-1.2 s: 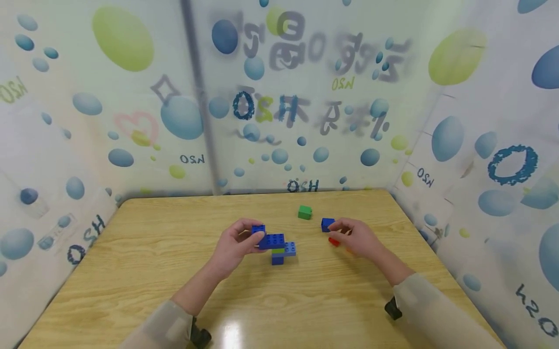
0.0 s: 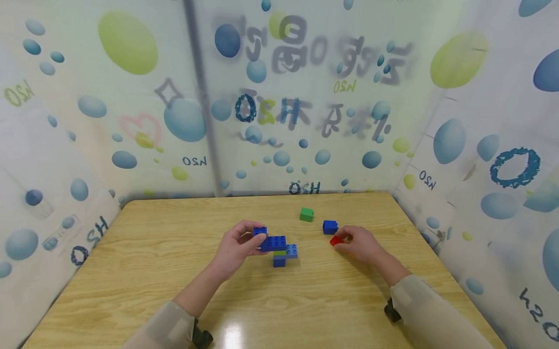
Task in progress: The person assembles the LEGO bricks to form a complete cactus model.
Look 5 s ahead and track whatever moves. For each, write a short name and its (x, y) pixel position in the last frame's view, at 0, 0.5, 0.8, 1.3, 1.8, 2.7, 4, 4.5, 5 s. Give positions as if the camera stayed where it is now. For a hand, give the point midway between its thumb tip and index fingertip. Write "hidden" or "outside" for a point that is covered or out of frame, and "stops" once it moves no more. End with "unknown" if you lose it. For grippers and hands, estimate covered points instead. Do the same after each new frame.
small red LEGO brick: (335, 240) (330, 236) (323, 241) (311, 242) (302, 242) (298, 247) stops
right hand: (331, 242) (322, 236) (318, 241) (308, 243) (294, 243) (290, 247) (288, 247) (288, 247) (302, 237)

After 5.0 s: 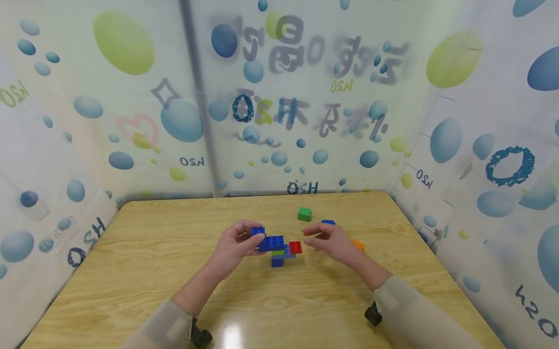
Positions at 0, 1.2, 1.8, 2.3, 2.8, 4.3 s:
orange LEGO brick: (358, 245) (355, 249) (355, 248) (355, 248) (343, 244) (304, 240)
right hand: (300, 237) (352, 243) (352, 250) (351, 249) (338, 243) (297, 238)

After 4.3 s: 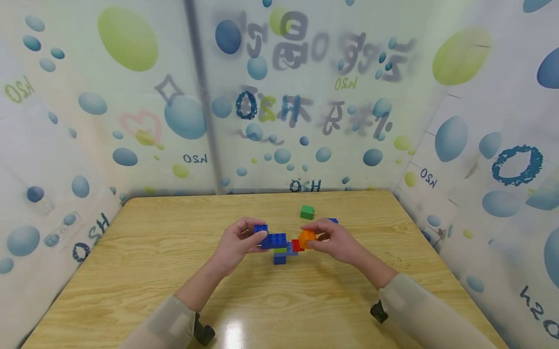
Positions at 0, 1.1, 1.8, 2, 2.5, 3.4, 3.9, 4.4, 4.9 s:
right hand: (300, 236) (295, 232) (294, 232) (295, 231) (295, 234) (298, 230) (314, 231) (332, 230) (335, 223)

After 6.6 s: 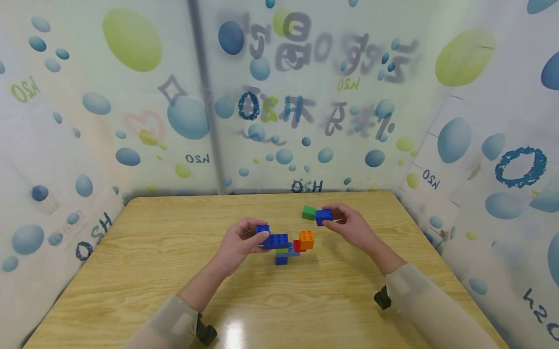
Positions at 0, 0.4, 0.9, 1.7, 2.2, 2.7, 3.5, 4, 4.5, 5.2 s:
dark blue square LEGO brick: (324, 217) (310, 216) (293, 228) (282, 231) stops
right hand: (318, 215) (304, 213) (288, 224) (275, 227) (274, 229) (274, 229) (275, 229) (278, 227) (309, 219) (323, 220)

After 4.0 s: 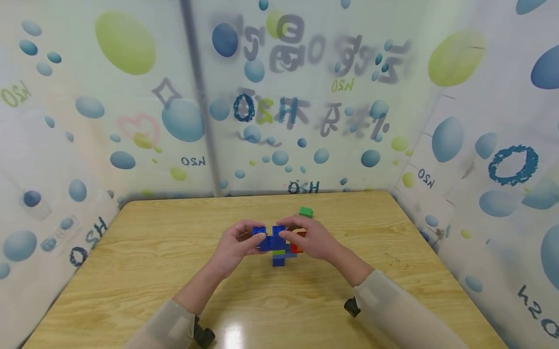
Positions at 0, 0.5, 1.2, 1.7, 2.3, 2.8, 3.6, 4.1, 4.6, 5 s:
green LEGO brick: (306, 212) (306, 212) (306, 212) (306, 212) (306, 212) (304, 213) (315, 213) (313, 216) (298, 215) (285, 222)
right hand: (274, 229) (305, 220) (320, 221) (314, 215) (306, 212) (304, 213) (315, 213) (310, 213) (296, 212) (283, 219)

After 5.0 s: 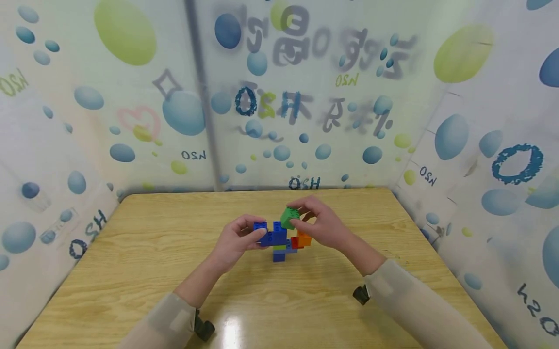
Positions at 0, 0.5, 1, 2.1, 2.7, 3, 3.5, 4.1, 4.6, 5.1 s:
right hand: (284, 215) (274, 217) (274, 214) (272, 216) (272, 216) (271, 216) (272, 217) (276, 213) (300, 228) (301, 238)

